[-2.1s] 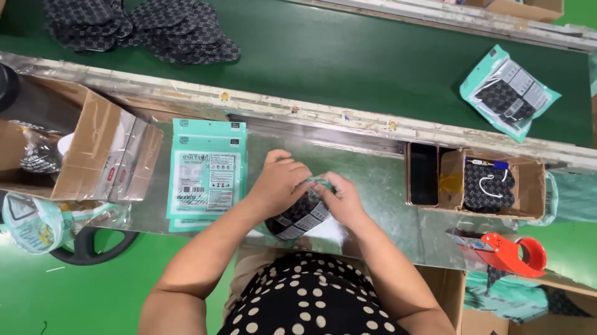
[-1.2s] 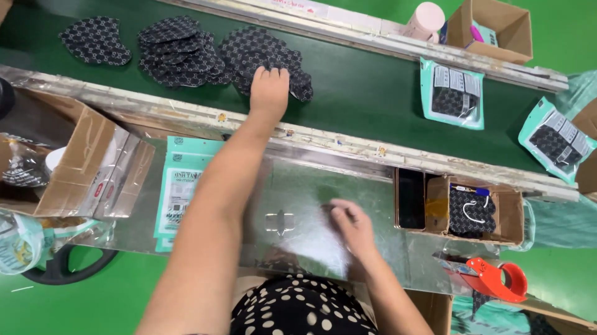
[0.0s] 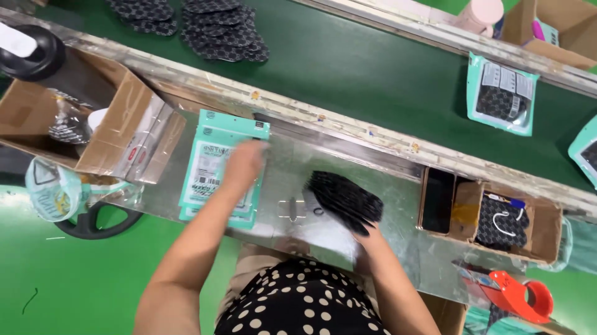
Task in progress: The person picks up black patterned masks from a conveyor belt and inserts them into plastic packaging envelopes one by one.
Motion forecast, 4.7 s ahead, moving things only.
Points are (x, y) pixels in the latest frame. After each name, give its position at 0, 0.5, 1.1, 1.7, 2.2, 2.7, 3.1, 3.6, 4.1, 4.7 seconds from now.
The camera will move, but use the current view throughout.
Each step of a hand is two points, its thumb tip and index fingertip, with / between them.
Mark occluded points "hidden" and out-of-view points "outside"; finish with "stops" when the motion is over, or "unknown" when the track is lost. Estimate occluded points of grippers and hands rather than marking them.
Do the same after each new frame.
teal plastic mask pouch: (216, 170) (226, 156) (302, 193) (318, 197) (313, 218) (404, 146) (557, 138) stops
stack of black patterned masks: (345, 200) (350, 190) (353, 194) (314, 200) (310, 220) (401, 150) (566, 145) stops
stack of black patterned masks: (222, 31) (222, 31) (222, 31) (222, 31) (222, 31) (222, 31) (219, 6) (352, 169) (342, 186) (338, 203)
left hand: (263, 161)/(269, 149) (253, 157)/(245, 152) (313, 184)/(314, 169) (316, 178)/(311, 175) (321, 195)/(317, 189) (283, 106)/(269, 79) (245, 50)/(234, 27) (323, 190)/(329, 168) (317, 200)/(329, 165) (296, 166)/(304, 154)
right hand: (340, 210)/(340, 193) (341, 209)/(338, 196) (324, 211)/(324, 194) (321, 221)/(319, 210) (328, 203)/(330, 200) (392, 186)/(389, 180) (354, 194)/(355, 188) (353, 180)/(354, 155) (332, 213)/(371, 171) (339, 200)/(347, 188)

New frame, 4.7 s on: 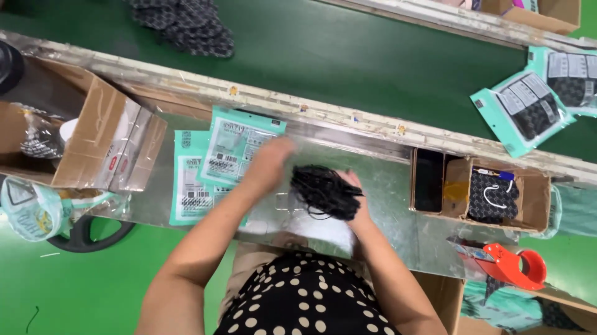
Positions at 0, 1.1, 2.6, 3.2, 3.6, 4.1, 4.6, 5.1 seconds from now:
teal plastic mask pouch: (238, 147) (285, 168) (301, 197) (469, 57) stops
stack of black patterned masks: (326, 192) (345, 177) (295, 195) (462, 62) stops
stack of black patterned masks: (182, 24) (182, 24) (182, 24) outside (312, 140) (327, 181) (322, 185) (333, 185)
left hand: (281, 157)/(287, 145) (307, 179)/(305, 161) (306, 169)/(303, 162) (210, 40)/(192, 9) (289, 160)/(303, 149) (308, 198)/(310, 155) (290, 190)/(304, 167) (218, 153)/(207, 150)
right hand: (327, 188)/(334, 175) (320, 195)/(321, 181) (333, 189)/(335, 187) (335, 184)/(339, 173) (324, 174)/(335, 147) (319, 209)/(321, 186) (309, 204)/(310, 178) (328, 195)/(324, 180)

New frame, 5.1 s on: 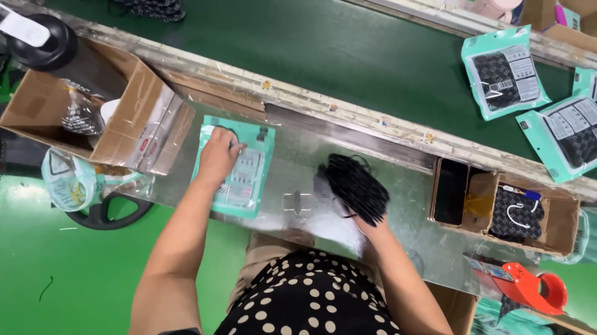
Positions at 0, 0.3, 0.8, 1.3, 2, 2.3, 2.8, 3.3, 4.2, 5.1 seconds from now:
teal plastic mask pouch: (235, 167) (275, 157) (307, 197) (312, 209) (317, 215) (316, 212) (358, 156) (521, 88) stops
stack of black patterned masks: (355, 188) (348, 180) (348, 186) (318, 209) (313, 214) (313, 212) (349, 154) (513, 91) stops
stack of black patterned masks: (149, 9) (149, 9) (149, 9) (149, 9) (149, 9) (149, 9) (149, 9) outside (352, 192) (351, 195)
left hand: (243, 146)/(233, 142) (290, 169)/(290, 160) (321, 175)/(319, 163) (329, 183)/(327, 183) (332, 191)/(328, 186) (331, 189)/(328, 182) (296, 117)/(290, 112) (241, 40)/(232, 21) (318, 188)/(329, 179) (326, 198)/(322, 152)
right hand: (347, 198)/(343, 183) (335, 201)/(336, 189) (328, 205)/(329, 193) (323, 216)/(321, 207) (336, 194)/(337, 191) (336, 191)/(335, 186) (374, 181)/(374, 182) (350, 192)/(356, 182) (338, 212)/(383, 171) (341, 209)/(364, 179)

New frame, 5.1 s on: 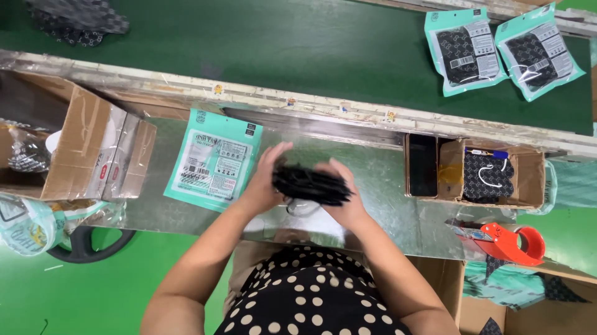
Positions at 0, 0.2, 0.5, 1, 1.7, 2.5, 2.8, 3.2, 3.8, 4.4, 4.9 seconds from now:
teal plastic mask pouch: (214, 159) (214, 159) (214, 159) (218, 165) (253, 163) (283, 183) (292, 216) (288, 217) (387, 121) (498, 46) (498, 46)
stack of black patterned masks: (312, 184) (312, 187) (306, 196) (327, 182) (328, 166) (277, 193) (288, 218) (286, 219) (389, 118) (501, 51) (501, 51)
stack of black patterned masks: (76, 22) (76, 22) (76, 22) (76, 22) (76, 22) (76, 22) (76, 22) (76, 22) (76, 22) (219, 35) (321, 175)
left hand: (296, 191)/(282, 146) (304, 208)/(295, 153) (288, 197)/(295, 168) (228, 139)/(219, 131) (293, 189)/(299, 178) (282, 157)/(279, 155) (304, 191)/(302, 186) (302, 189)/(297, 183) (237, 105)/(229, 83) (229, 70)/(234, 55) (311, 201)/(305, 145)
right hand: (313, 199)/(329, 166) (308, 208)/(342, 156) (309, 200)/(314, 173) (324, 191)/(319, 178) (309, 191)/(307, 184) (304, 210)/(300, 197) (313, 193)/(312, 182) (312, 187)/(309, 182) (377, 166)/(373, 160) (327, 174)/(346, 153) (319, 199)/(360, 153)

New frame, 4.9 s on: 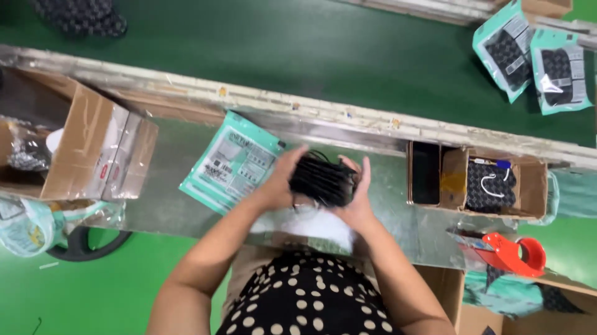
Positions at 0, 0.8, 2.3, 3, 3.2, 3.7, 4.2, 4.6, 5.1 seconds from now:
teal plastic mask pouch: (231, 163) (232, 170) (294, 214) (297, 219) (297, 220) (298, 205) (528, 94) stops
stack of black patterned masks: (323, 180) (331, 188) (298, 223) (294, 221) (295, 222) (293, 210) (524, 100) stops
stack of black patterned masks: (82, 17) (82, 17) (82, 17) (82, 17) (82, 17) (82, 17) (82, 17) (178, 18) (316, 197)
left hand: (312, 204)/(306, 148) (250, 148)/(246, 138) (310, 186)/(310, 182) (310, 191)/(308, 186) (306, 192)/(306, 189) (300, 187)/(296, 182) (215, 59)/(161, 3) (204, 53)/(204, 49) (298, 206)/(300, 166)
right hand: (320, 202)/(362, 157) (335, 203)/(334, 189) (301, 218)/(297, 206) (314, 197)/(314, 192) (316, 195)/(315, 189) (320, 200)/(328, 197) (335, 186)/(339, 173) (328, 188)/(331, 174) (320, 214)/(328, 176)

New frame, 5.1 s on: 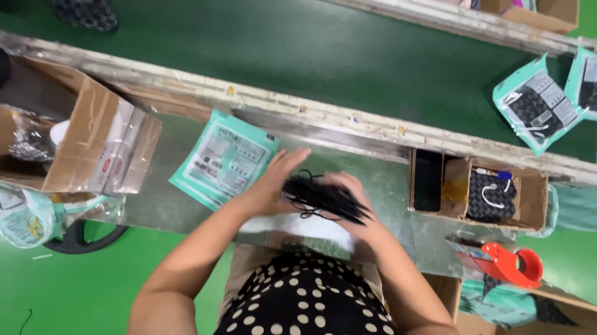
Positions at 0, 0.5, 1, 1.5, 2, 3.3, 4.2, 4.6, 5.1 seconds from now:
teal plastic mask pouch: (225, 158) (225, 158) (225, 162) (225, 165) (201, 162) (284, 220) (319, 230) (320, 240) (308, 233)
stack of black patterned masks: (325, 197) (326, 201) (338, 183) (334, 192) (331, 193) (311, 214) (314, 237) (316, 245) (307, 239)
left hand: (305, 205)/(309, 165) (310, 199)/(316, 161) (252, 141)/(255, 131) (236, 139)/(225, 125) (207, 136)/(193, 132) (297, 188)/(294, 188) (309, 200)/(305, 190) (306, 202)/(302, 198) (291, 197)/(287, 193)
right hand: (324, 214)/(334, 176) (319, 206)/(341, 168) (330, 197)/(329, 187) (330, 200)/(333, 174) (334, 200)/(332, 184) (303, 221)/(299, 204) (314, 208)/(312, 197) (313, 205)/(314, 200) (310, 208)/(320, 204)

